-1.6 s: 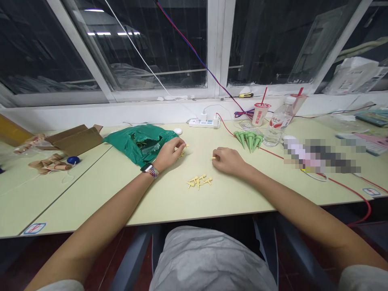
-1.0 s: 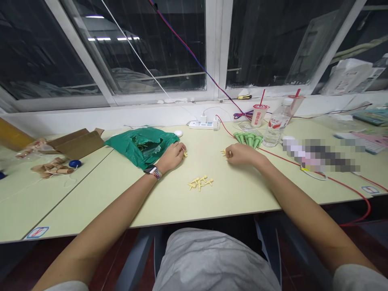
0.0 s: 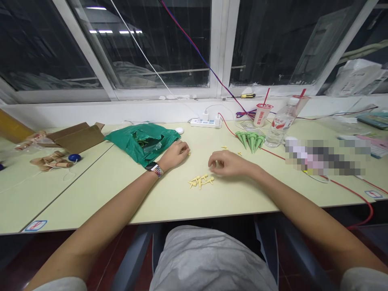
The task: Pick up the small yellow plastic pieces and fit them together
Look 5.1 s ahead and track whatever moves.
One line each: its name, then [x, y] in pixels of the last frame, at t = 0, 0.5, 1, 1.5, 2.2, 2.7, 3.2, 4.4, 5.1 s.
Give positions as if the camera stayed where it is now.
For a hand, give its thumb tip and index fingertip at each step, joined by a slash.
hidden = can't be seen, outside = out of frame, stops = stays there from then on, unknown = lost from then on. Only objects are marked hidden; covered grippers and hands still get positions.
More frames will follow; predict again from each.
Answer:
small yellow plastic piece: hidden [211, 178] [209, 158] [209, 157] [207, 157] [207, 156] [207, 156] [232, 148] [234, 154]
small yellow plastic piece: hidden [209, 179] [206, 159] [206, 157] [204, 157] [203, 156] [202, 157] [195, 145] [187, 144]
left hand: [190, 149]/[189, 152] [189, 150]/[190, 151] [207, 161]/[206, 160] [207, 159]/[206, 162] [205, 152]/[197, 164] [206, 156]/[204, 158] [207, 159]/[203, 155] [196, 146]/[193, 150] [185, 143]/[184, 148]
right hand: [215, 169]/[213, 169] [212, 180]/[212, 180] [207, 156]/[210, 157] [207, 155]/[211, 159] [206, 161]/[208, 159] [206, 158]/[208, 157] [205, 158]/[208, 158] [235, 149]/[233, 148] [241, 156]/[234, 156]

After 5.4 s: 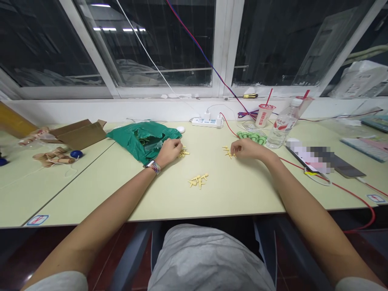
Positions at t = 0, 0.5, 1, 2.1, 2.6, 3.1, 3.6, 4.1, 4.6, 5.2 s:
small yellow plastic piece: hidden [205, 175] [206, 170] [207, 159] [207, 160] [207, 156] [207, 156] [207, 155] [210, 153] [238, 152]
small yellow plastic piece: hidden [202, 176] [203, 172] [205, 159] [204, 159] [205, 155] [203, 156] [203, 155] [201, 153] [199, 152]
left hand: [181, 144]/[177, 150] [180, 146]/[176, 148] [190, 147]/[191, 153] [206, 160]/[205, 162] [205, 155]/[201, 163] [205, 154]/[201, 159] [203, 153]/[200, 161] [205, 155]/[203, 157] [200, 148]/[197, 159] [199, 147]/[196, 157]
right hand: [240, 155]/[232, 155] [209, 172]/[205, 173] [208, 172]/[206, 173] [205, 158]/[208, 158] [204, 160]/[209, 160] [206, 156]/[209, 156] [205, 157]/[208, 156] [206, 156]/[209, 156] [209, 154]/[209, 153] [243, 155]/[238, 155]

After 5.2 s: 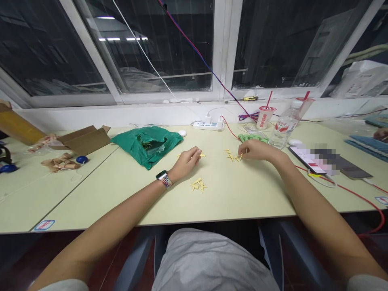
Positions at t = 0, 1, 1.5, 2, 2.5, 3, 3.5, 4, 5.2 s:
small yellow plastic piece: [202, 155] [187, 153] hidden hidden hidden hidden hidden hidden hidden
small yellow plastic piece: hidden hidden hidden hidden hidden [206, 182] [211, 163] [211, 163] [211, 160]
small yellow plastic piece: hidden hidden hidden hidden hidden [203, 184] [208, 163] [208, 163] [208, 160]
left hand: [201, 150]/[199, 160] [187, 149]/[185, 154] [194, 155]/[195, 154] [191, 157]/[192, 159] [191, 156]/[193, 155] [192, 155]/[193, 155] [206, 165]/[207, 159] [210, 164]/[210, 164] [208, 162]/[208, 162]
right hand: [246, 157]/[240, 157] [245, 157]/[239, 157] [245, 157]/[239, 158] [229, 155]/[227, 158] [209, 184]/[205, 184] [211, 183]/[208, 184] [214, 166]/[215, 164] [211, 162]/[211, 167] [212, 162]/[212, 166]

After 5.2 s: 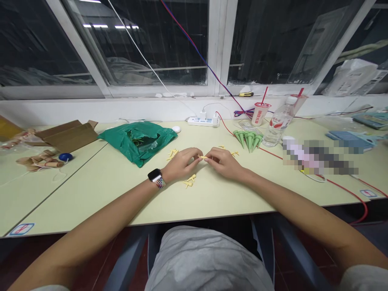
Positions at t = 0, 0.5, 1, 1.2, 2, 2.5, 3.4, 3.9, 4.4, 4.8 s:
small yellow plastic piece: [205, 158] [204, 161] [205, 160] [206, 159] [230, 147] [230, 149] hidden hidden hidden hidden
small yellow plastic piece: [201, 157] [201, 161] [201, 159] [200, 159] [195, 151] [179, 146] hidden hidden hidden hidden
joined yellow plastic pieces: hidden hidden hidden hidden hidden [192, 177] [191, 179] [201, 168] stops
left hand: [202, 159]/[202, 159] [200, 155]/[194, 167] [199, 156]/[193, 166] [202, 160]/[199, 162] [196, 151]/[194, 153] [179, 146]/[179, 147] [185, 151]/[184, 155] [191, 155]/[191, 156] stops
right hand: [205, 159]/[206, 163] [204, 163]/[204, 163] [205, 162]/[205, 162] [205, 161]/[205, 163] [233, 149]/[231, 150] [232, 150]/[230, 150] [196, 180]/[189, 182] [215, 154]/[217, 158] [293, 132]/[288, 141] [225, 162]/[229, 165]

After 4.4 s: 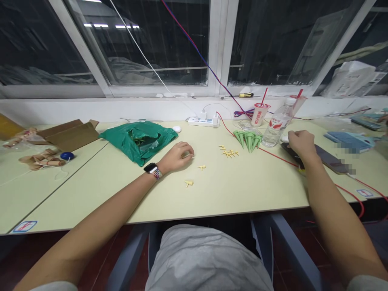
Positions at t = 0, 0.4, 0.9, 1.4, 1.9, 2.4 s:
joined yellow plastic pieces: [202, 167] [202, 167] [199, 162] [201, 158] [200, 154] [201, 152]
left hand: [191, 155]/[193, 156] [192, 155]/[193, 156] [192, 156]/[194, 157] [198, 159]/[198, 155] [203, 157]/[201, 156] [205, 154]/[203, 154]
right hand: [292, 133]/[288, 141] [225, 161]/[229, 165] [204, 166]/[200, 162] [200, 161]/[202, 158] [199, 152]/[206, 157] [201, 154]/[205, 158]

